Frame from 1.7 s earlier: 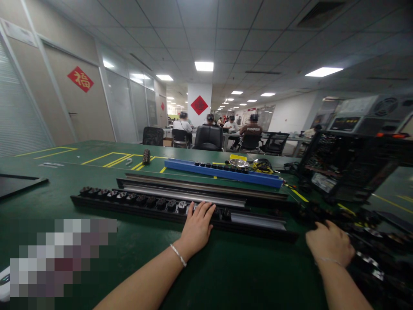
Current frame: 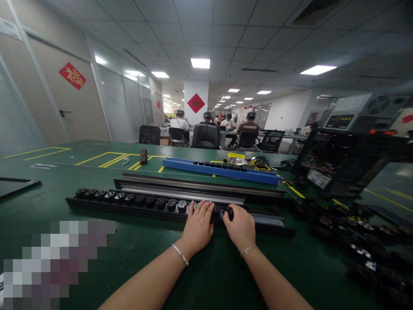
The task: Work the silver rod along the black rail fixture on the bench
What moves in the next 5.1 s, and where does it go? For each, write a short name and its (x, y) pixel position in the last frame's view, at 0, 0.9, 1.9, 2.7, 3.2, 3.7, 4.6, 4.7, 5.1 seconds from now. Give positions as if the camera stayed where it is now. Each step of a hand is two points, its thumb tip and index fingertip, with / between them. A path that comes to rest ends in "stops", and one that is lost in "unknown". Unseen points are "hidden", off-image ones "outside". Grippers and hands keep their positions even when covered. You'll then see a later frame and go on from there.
small black plastic part: (230, 213) (234, 214) (239, 213) (242, 212) (246, 213) (247, 213) (254, 213) (254, 213) (258, 214)
right hand: (228, 212)/(228, 207) (230, 211)/(233, 210) (236, 212)/(236, 202) (240, 213)/(243, 205) (243, 214)/(244, 206) (244, 214)/(248, 207) (251, 214)/(254, 207) (252, 214)/(254, 208) (254, 214)/(257, 208)

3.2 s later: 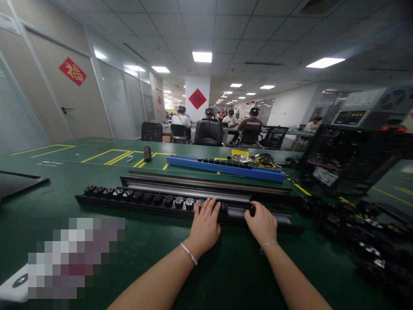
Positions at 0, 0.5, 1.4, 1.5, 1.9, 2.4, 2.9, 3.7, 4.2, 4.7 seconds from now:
small black plastic part: (252, 210) (254, 210) (260, 211) (261, 210) (265, 211) (266, 211) (269, 211) (273, 212) (275, 212) (278, 213)
right hand: (249, 211)/(250, 203) (251, 211)/(254, 204) (257, 212)/(260, 205) (258, 212)/(260, 205) (260, 212)/(263, 205) (261, 211)/(266, 206) (264, 211)/(267, 206) (268, 212)/(271, 207) (269, 211)/(273, 209) (271, 212)/(278, 208)

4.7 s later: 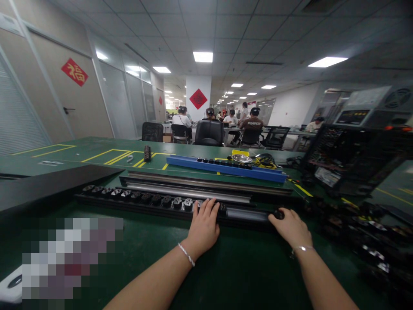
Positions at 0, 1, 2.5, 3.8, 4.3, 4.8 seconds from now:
small black plastic part: (279, 214) (283, 215) (294, 215) (311, 221) (320, 226) (323, 221)
right hand: (272, 213)/(279, 209) (276, 213)/(283, 210) (288, 216)/(289, 210) (304, 221)/(305, 219) (313, 228)/(315, 222) (317, 219)/(318, 215)

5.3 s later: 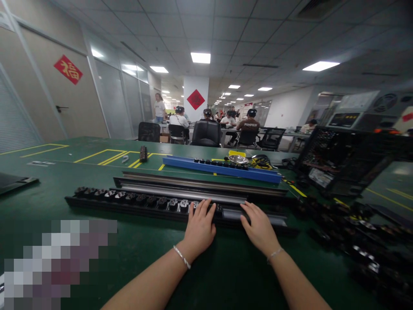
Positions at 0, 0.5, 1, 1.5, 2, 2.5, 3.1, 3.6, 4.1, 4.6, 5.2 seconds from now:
small black plastic part: (219, 211) (219, 211) (222, 211) (223, 209) (226, 211) (228, 211) (230, 212) (232, 211) (235, 212) (238, 212) (241, 213)
right hand: (244, 215)/(241, 205) (239, 216)/(236, 208) (238, 217)/(234, 208) (233, 226)/(226, 217) (237, 225)/(228, 218) (240, 225)/(231, 219) (241, 225)/(233, 219) (242, 225)/(236, 220) (244, 224)/(239, 221) (246, 224)/(242, 222) (249, 222)/(246, 222)

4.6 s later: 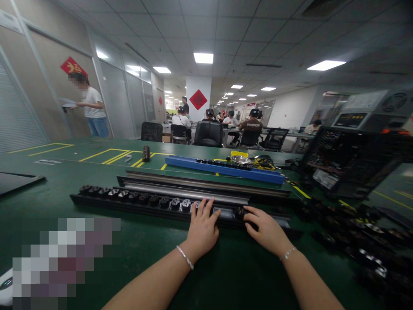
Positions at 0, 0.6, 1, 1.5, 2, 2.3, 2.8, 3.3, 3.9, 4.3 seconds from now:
small black plastic part: (239, 213) (243, 213) (246, 213) (251, 213) (252, 212) (252, 212) (254, 212) (256, 212) (259, 212) (263, 212)
right hand: (248, 224)/(244, 222) (251, 223)/(248, 223) (253, 221)/(250, 224) (257, 213)/(256, 214) (246, 212)/(251, 202) (247, 213)/(252, 202) (250, 213)/(253, 202) (252, 214)/(255, 203) (257, 214)/(259, 204) (259, 215)/(263, 205)

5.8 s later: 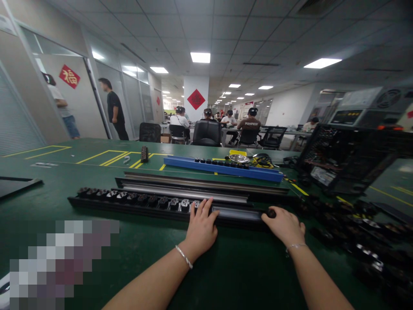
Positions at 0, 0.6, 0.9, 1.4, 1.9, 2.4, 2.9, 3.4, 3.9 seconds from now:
small black plastic part: (271, 213) (275, 213) (278, 214) (281, 213) (285, 213) (289, 213) (291, 214) (295, 215) (303, 218)
right hand: (266, 213)/(269, 210) (269, 213)/(274, 209) (271, 214)/(278, 209) (273, 214)/(279, 209) (279, 215)/(281, 208) (283, 215)/(284, 208) (284, 215)/(286, 209) (288, 216)/(291, 211) (295, 217)/(298, 214)

